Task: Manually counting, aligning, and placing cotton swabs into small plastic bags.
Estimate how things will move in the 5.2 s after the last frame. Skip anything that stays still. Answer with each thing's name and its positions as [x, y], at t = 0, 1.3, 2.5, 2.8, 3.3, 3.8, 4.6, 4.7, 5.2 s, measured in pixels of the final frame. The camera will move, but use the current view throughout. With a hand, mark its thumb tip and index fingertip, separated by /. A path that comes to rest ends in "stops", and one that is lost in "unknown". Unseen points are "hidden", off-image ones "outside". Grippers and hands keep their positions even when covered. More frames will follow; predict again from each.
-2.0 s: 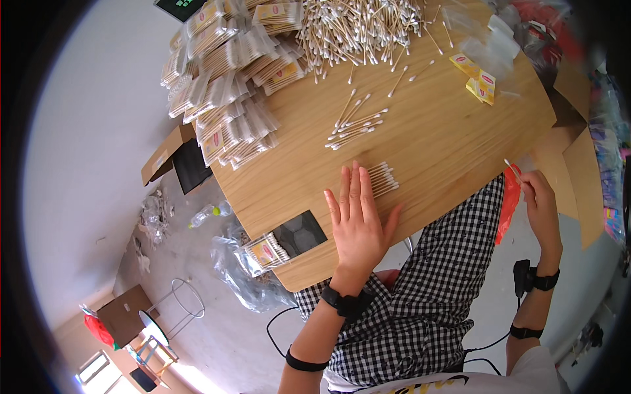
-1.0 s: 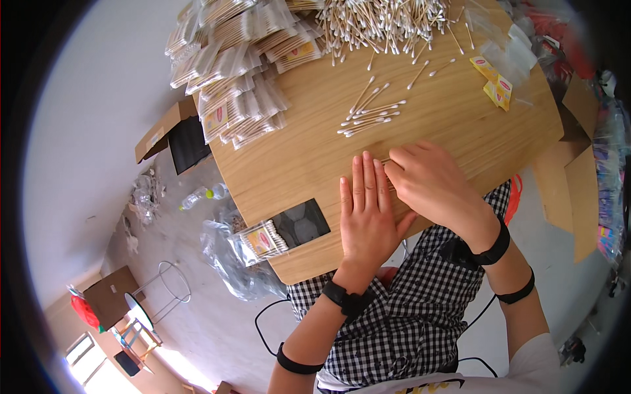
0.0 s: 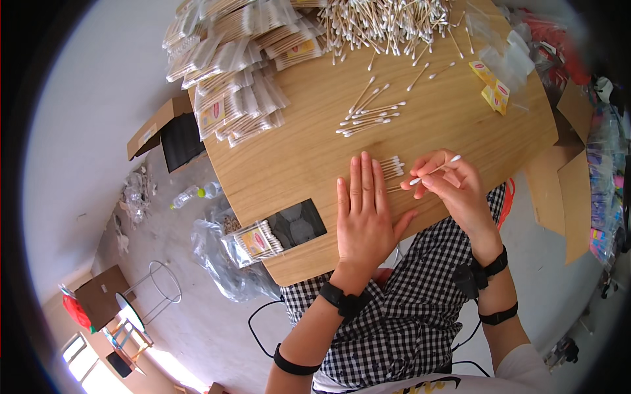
single cotton swab: [435, 169] [397, 165] hidden hidden hidden hidden hidden hidden hidden
right hand: [423, 177]/[419, 174] [405, 159]/[410, 158] [413, 178]/[417, 174] [409, 175]/[415, 172] [483, 188]/[489, 186] [501, 184]/[488, 160] [380, 203]/[389, 143] [381, 206]/[386, 145] [409, 144]/[417, 108]

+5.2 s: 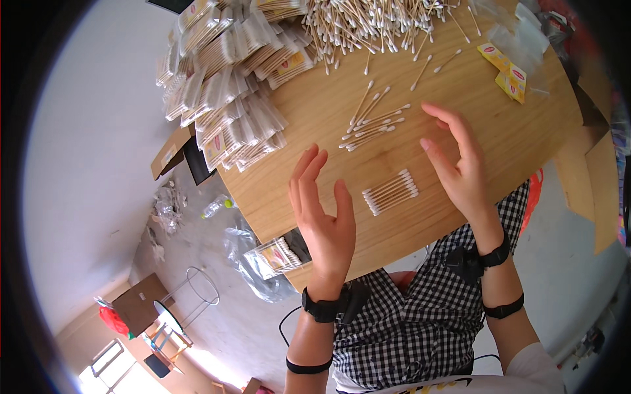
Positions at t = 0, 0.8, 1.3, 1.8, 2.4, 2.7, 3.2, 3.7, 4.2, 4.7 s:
row of cotton swabs: [390, 192] [390, 192] [389, 188] [387, 183] [387, 183] [383, 180] [386, 179] [387, 177] hidden hidden
loose cluster of cotton swabs: [373, 120] [384, 156] [379, 156] [375, 155] [375, 155] [376, 160] [374, 158] [375, 155] hidden hidden
left hand: [333, 184]/[315, 153] [376, 179]/[371, 135] unknown
right hand: [419, 150]/[424, 109] [413, 145]/[409, 94] [445, 132]/[430, 99] [427, 115]/[401, 88] [424, 123]/[388, 100] [435, 142]/[392, 113] [468, 147]/[417, 110] [437, 168]/[428, 173] [430, 175]/[428, 192] [430, 174]/[424, 188]

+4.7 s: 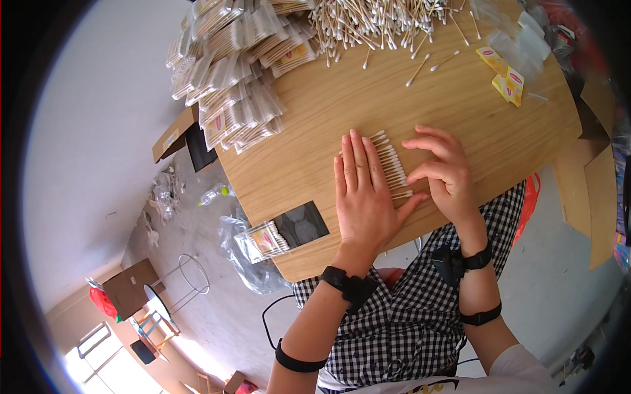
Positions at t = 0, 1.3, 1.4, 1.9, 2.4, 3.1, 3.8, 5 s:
small bunch of four cotton swabs: hidden hidden hidden hidden hidden [374, 145] [382, 122] [393, 120]
right hand: [423, 169]/[416, 182] [427, 165]/[413, 170] [428, 164]/[413, 169] [428, 164]/[410, 164] [423, 161]/[408, 159] [420, 151]/[408, 153] [411, 128]/[415, 124] [546, 202]/[550, 200]

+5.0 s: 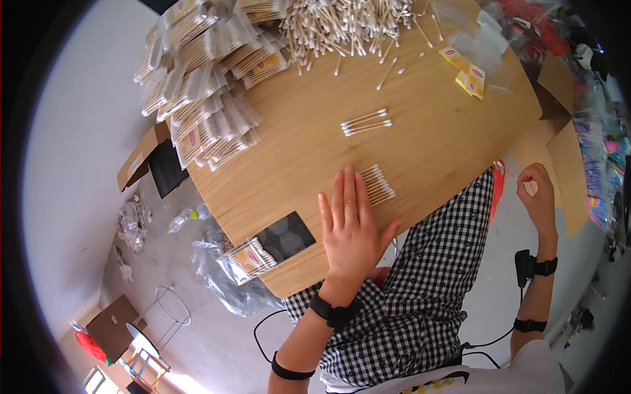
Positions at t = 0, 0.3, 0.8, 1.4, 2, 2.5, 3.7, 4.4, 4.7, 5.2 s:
row of cotton swabs: [370, 188] [367, 188] [347, 192] [343, 206] [345, 203] [368, 194] [357, 198] [357, 209] [360, 206] [360, 203]
single cotton swab: hidden [493, 144] [508, 216] hidden hidden hidden hidden hidden hidden hidden
left hand: [396, 219]/[357, 175] [389, 219]/[353, 177] [364, 219]/[325, 178] [359, 242]/[304, 199] [363, 233]/[313, 191] [309, 232]/[280, 192] [323, 221]/[296, 178] [340, 261]/[361, 268] [370, 258]/[366, 265] [344, 244]/[344, 231]
right hand: [516, 182]/[520, 180] [498, 161]/[501, 158] [504, 209]/[507, 209] [445, 188]/[446, 181] [478, 200]/[480, 197] [375, 166]/[369, 162] [399, 178]/[368, 151] [344, 175]/[349, 136] [339, 174]/[337, 139] [340, 171]/[337, 140]

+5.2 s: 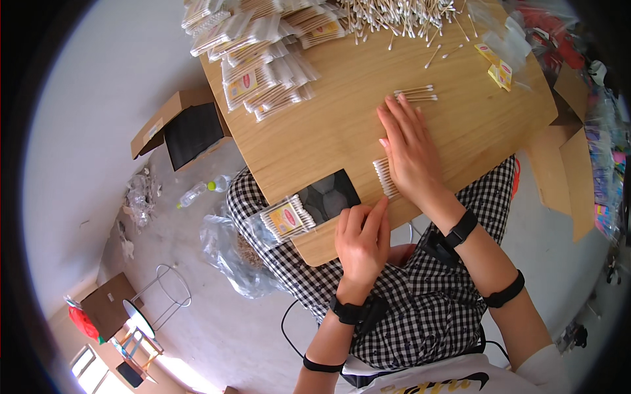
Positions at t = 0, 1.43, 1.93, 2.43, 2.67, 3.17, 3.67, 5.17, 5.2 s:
row of cotton swabs: [397, 174] [396, 174] [396, 174] [395, 175] [395, 175] [393, 178] [353, 191] [320, 202] [319, 203]
small plastic swab bag with yellow label: [282, 220] [282, 220] [282, 220] [282, 220] [282, 220] [282, 220] [282, 220] [299, 208] [299, 209]
left hand: [381, 213]/[383, 199] [375, 198]/[380, 187] [373, 193]/[378, 183] [371, 190]/[376, 177] [371, 190]/[375, 175] [340, 206]/[324, 181] [318, 210]/[303, 176] [267, 180]/[281, 194] [267, 180]/[281, 194]

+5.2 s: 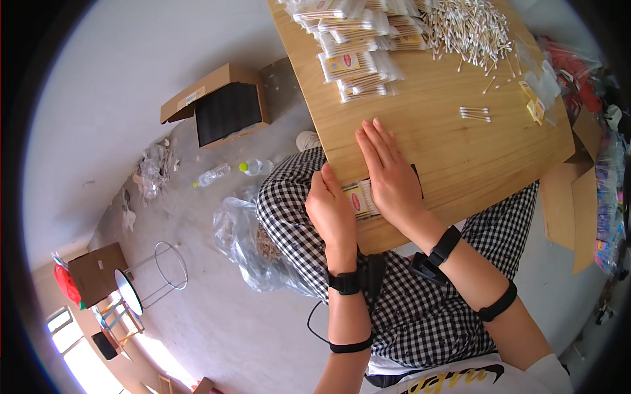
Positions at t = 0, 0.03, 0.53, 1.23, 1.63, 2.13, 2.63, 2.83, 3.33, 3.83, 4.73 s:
row of cotton swabs: [375, 196] [374, 196] [368, 198] [358, 201] [352, 204] stops
small bunch of four cotton swabs: [475, 114] [475, 114] [475, 114] [475, 114] [475, 114] [456, 149] [462, 150] [464, 151] [459, 153] [459, 153] [447, 157]
handful of cotton swabs: hidden hidden hidden hidden hidden hidden [470, 51] [471, 70] [453, 123] [452, 126] [447, 147]
left hand: [325, 166]/[332, 184] [326, 165]/[332, 183] [333, 166]/[334, 184] [322, 176]/[329, 193] [301, 196]/[286, 189] [449, 155]/[451, 132] [448, 157]/[451, 149] [450, 158]/[452, 151] [443, 154]/[429, 112] [449, 131]/[430, 93] [438, 161]/[440, 134]
right hand: [372, 164]/[363, 131] [371, 164]/[362, 131] [340, 174]/[339, 139] [379, 179]/[364, 146] [437, 142]/[439, 112] [462, 150]/[460, 140] [455, 57]/[469, 52] [475, 79]/[481, 75] [470, 137]/[471, 130] [457, 145]/[461, 125] [455, 154]/[455, 135]

